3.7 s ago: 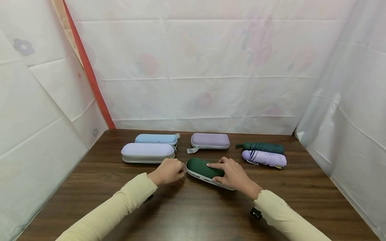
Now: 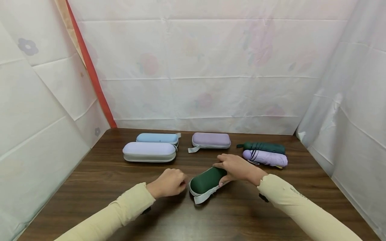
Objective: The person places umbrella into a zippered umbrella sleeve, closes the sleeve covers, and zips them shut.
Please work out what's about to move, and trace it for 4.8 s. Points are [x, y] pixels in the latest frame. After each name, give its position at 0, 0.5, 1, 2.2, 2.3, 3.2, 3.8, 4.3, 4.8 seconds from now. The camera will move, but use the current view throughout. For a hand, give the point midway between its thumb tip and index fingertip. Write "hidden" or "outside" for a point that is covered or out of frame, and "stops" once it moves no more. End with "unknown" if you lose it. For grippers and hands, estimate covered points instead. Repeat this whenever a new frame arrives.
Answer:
dark green zippered umbrella case: [211, 180] [212, 178] [212, 177] [213, 175] [213, 175] [215, 172] [214, 155] [211, 152] [211, 152]
left hand: [177, 187] [176, 186] [180, 188] [187, 189] [185, 188] [190, 173] [188, 155] [186, 152] [186, 152]
right hand: [211, 177] [211, 176] [211, 175] [212, 174] [215, 174] [230, 170] [227, 155] [223, 151] [224, 151]

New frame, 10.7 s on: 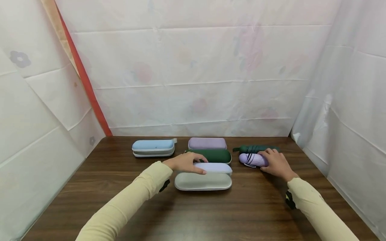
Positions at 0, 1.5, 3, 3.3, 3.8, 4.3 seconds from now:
lavender folded umbrella: [261, 160] [260, 166] [236, 178] [233, 177] [223, 177] [215, 181]
left hand: [202, 168] [202, 168] [206, 168] [208, 168] stops
right hand: [256, 161] [257, 168] [235, 179] [230, 178] [219, 176] [211, 178]

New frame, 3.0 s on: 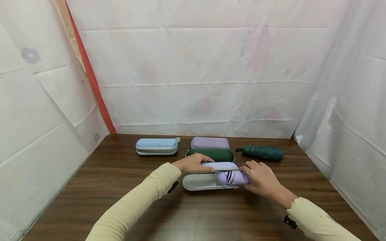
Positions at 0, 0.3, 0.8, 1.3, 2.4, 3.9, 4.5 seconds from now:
lavender folded umbrella: [239, 178] [237, 177] [227, 177] [219, 180] [214, 181] [214, 184] hidden
left hand: [210, 167] [211, 167] [212, 166] [214, 166] [213, 165] [213, 175] [212, 181]
right hand: [238, 179] [234, 178] [223, 176] [215, 177] [210, 180] [222, 172] [222, 178]

